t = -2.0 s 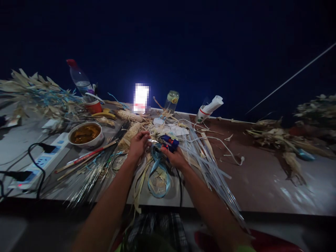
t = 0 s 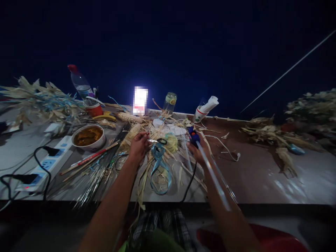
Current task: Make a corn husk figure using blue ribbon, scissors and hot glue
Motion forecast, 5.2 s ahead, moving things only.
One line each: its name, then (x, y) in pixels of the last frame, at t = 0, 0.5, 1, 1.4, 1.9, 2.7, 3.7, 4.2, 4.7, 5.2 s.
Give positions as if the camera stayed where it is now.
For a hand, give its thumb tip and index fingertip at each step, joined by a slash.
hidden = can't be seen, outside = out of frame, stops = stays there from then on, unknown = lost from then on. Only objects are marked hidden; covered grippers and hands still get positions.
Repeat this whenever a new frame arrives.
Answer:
blue hot glue gun: (193, 136) (187, 144) stops
right hand: (187, 143)/(187, 137) (186, 148)/(188, 141) (186, 149)/(189, 142) (186, 150)/(189, 142) (179, 137)/(179, 131) (164, 142)/(161, 139) (170, 137)/(167, 135) (160, 126)/(164, 132) (161, 125)/(163, 131) (166, 120)/(165, 125)

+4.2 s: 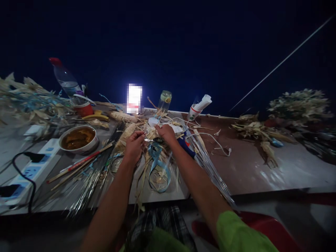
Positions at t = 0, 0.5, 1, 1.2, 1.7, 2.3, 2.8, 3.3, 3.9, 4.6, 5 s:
small corn husk figure piece: (143, 135) (144, 135) (144, 136) (144, 135) (144, 135) (150, 138) (153, 137) stops
thin pale blue strand: hidden hidden (160, 123) (162, 117) (174, 102) (164, 126) (157, 137) stops
left hand: (147, 135)/(144, 134) (147, 136)/(144, 134) (148, 136)/(144, 135) (148, 136)/(144, 135) (147, 135)/(143, 134) (154, 139)/(150, 137) (154, 138)/(152, 137) (155, 139)/(153, 137) (156, 139)/(153, 138) stops
right hand: (156, 125)/(160, 131) (157, 124)/(159, 130) (162, 119)/(161, 124) (163, 115)/(163, 120) (180, 97)/(175, 101) (169, 116)/(168, 120) (157, 132)/(157, 136) (159, 134)/(159, 138) (159, 135)/(158, 139) (157, 137)/(156, 139) (159, 134)/(157, 137)

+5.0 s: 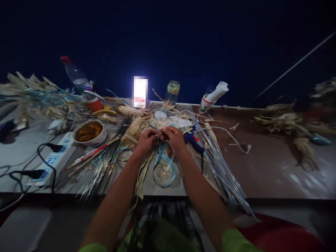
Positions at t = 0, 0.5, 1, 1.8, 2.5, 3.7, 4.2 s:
right hand: (163, 128)/(161, 131) (164, 128)/(162, 131) (163, 128)/(160, 131) (162, 131)/(162, 132) stops

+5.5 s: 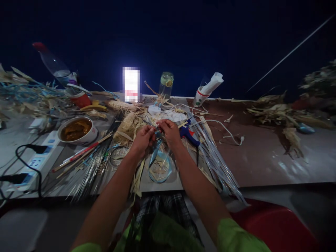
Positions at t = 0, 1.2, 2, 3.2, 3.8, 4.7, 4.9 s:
small corn husk figure piece: (155, 129) (138, 123) stops
black-handled scissors: hidden hidden (151, 134) (157, 129) stops
left hand: (156, 128)/(155, 131) (140, 122)/(139, 123) stops
right hand: (159, 121)/(157, 124) (158, 129)/(153, 127) (166, 126)/(160, 122) (163, 131)/(157, 125) (162, 122)/(157, 114) (166, 106)/(164, 107) (162, 111)/(161, 114)

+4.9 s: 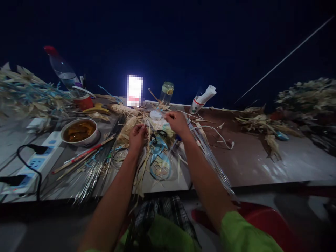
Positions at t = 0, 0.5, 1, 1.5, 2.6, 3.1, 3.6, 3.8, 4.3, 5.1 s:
narrow corn husk strip: (163, 116) (153, 130) (152, 130) (156, 126) hidden hidden hidden hidden hidden hidden
narrow corn husk strip: hidden hidden hidden hidden hidden hidden (154, 124) (153, 126) (171, 97) (156, 124)
right hand: (165, 116)/(164, 119) (155, 131)/(154, 134) (159, 134)/(157, 135) (167, 126)/(164, 126) (156, 125)/(156, 125) (156, 124)/(156, 124) (156, 121)/(156, 123) (156, 124)/(156, 124) (165, 111)/(164, 112) (161, 127)/(159, 125)

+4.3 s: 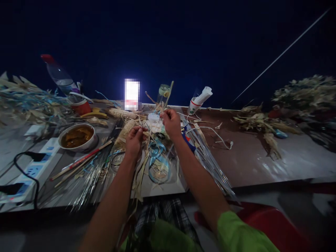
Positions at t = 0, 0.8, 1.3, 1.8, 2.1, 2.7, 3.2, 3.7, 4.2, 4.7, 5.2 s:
small corn husk figure piece: (142, 128) (144, 128) (146, 129) (144, 130) (146, 132) (146, 133) stops
narrow corn husk strip: (167, 100) (153, 127) (151, 133) (149, 133) (151, 137) (150, 137) (152, 137) (153, 138) (153, 137) stops
left hand: (144, 129)/(142, 129) (146, 129)/(143, 129) (147, 130)/(145, 130) (145, 130)/(142, 131) (145, 131)/(143, 131) (145, 132)/(143, 132) (146, 132)/(144, 133) stops
right hand: (162, 114)/(161, 115) (158, 130)/(156, 128) (153, 137)/(152, 139) (154, 137)/(151, 136) (153, 142)/(153, 142) (151, 142)/(149, 141) (151, 138)/(154, 140) (154, 139)/(155, 141) (154, 141)/(153, 142) (157, 136)/(157, 138) (156, 137)/(153, 137)

